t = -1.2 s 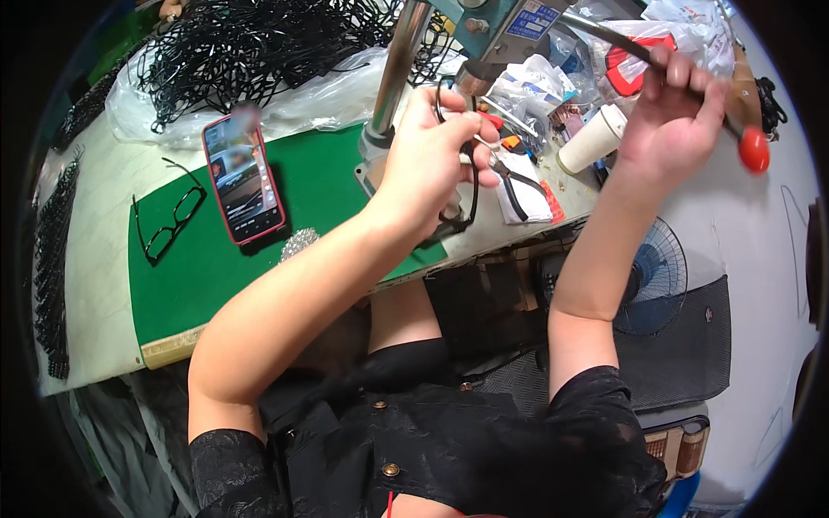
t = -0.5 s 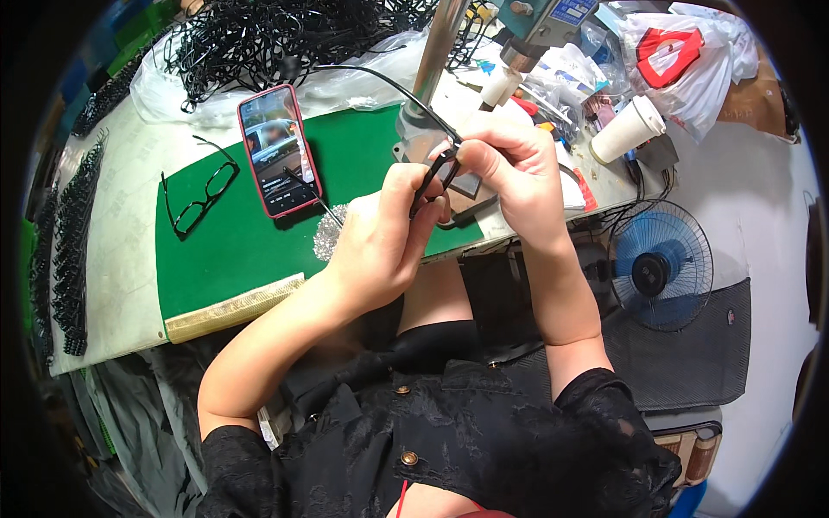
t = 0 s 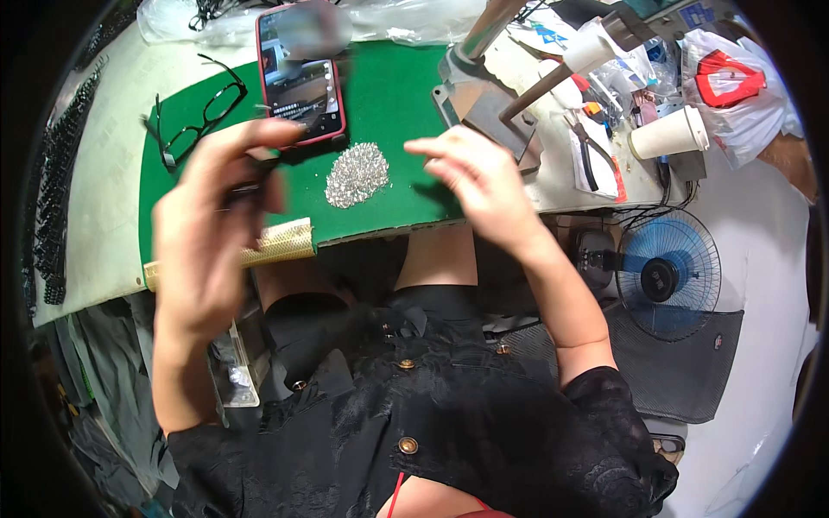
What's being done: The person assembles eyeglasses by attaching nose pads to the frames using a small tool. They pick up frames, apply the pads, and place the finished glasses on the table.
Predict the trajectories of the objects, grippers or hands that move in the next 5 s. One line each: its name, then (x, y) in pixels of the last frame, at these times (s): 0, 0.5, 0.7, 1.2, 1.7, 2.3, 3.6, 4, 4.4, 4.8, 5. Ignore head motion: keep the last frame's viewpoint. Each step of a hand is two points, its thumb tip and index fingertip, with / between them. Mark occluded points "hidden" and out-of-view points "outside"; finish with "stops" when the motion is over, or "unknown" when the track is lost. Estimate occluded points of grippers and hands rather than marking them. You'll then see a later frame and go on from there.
black eyeglass frame: (246, 184) (120, 262) (130, 273) (151, 281) (147, 236) (141, 198) (467, 238) stops
left hand: (237, 214)/(276, 134) (67, 247)/(76, 206) (83, 244)/(110, 255) (102, 239)/(124, 254) (117, 209)/(167, 184) (138, 209)/(136, 139) (466, 290)/(476, 234) (464, 285)/(478, 235) (464, 283)/(481, 233) unknown
right hand: (432, 169)/(416, 146) (435, 198)/(422, 189) (425, 191)/(421, 183) (432, 190)/(429, 185) (414, 194)/(420, 188) (409, 189)/(418, 182) (486, 189)/(496, 181) (484, 188)/(497, 182) (492, 186)/(503, 183) (487, 192)/(502, 187) (485, 192)/(500, 187)

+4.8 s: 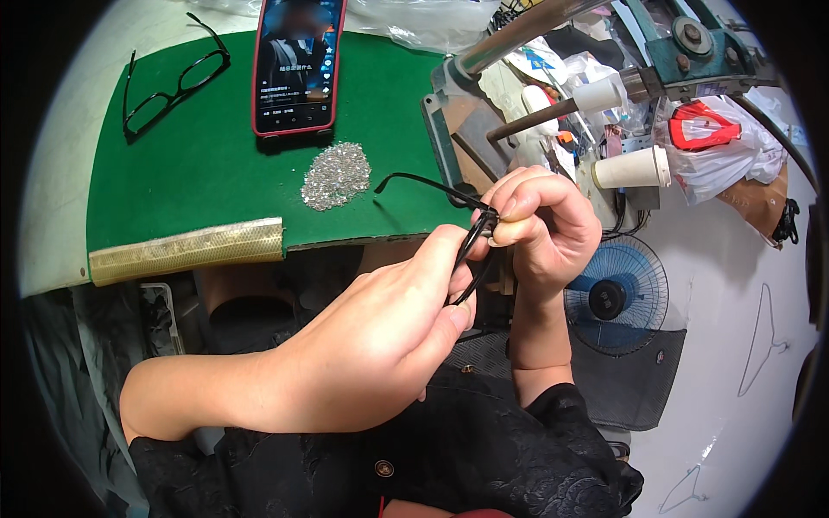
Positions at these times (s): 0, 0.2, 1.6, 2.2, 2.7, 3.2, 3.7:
black eyeglass frame: (471, 259) (471, 260) (585, 134) (598, 144) (601, 152) (598, 149) (595, 140)
metal press lever with red knob: (781, 133) (781, 133) (781, 133) (781, 133) (769, 144) (754, 155) (759, 179)
right hand: (493, 215)/(505, 211) (492, 215)/(504, 211) (564, 182)/(555, 176) (630, 177)/(615, 173) unknown

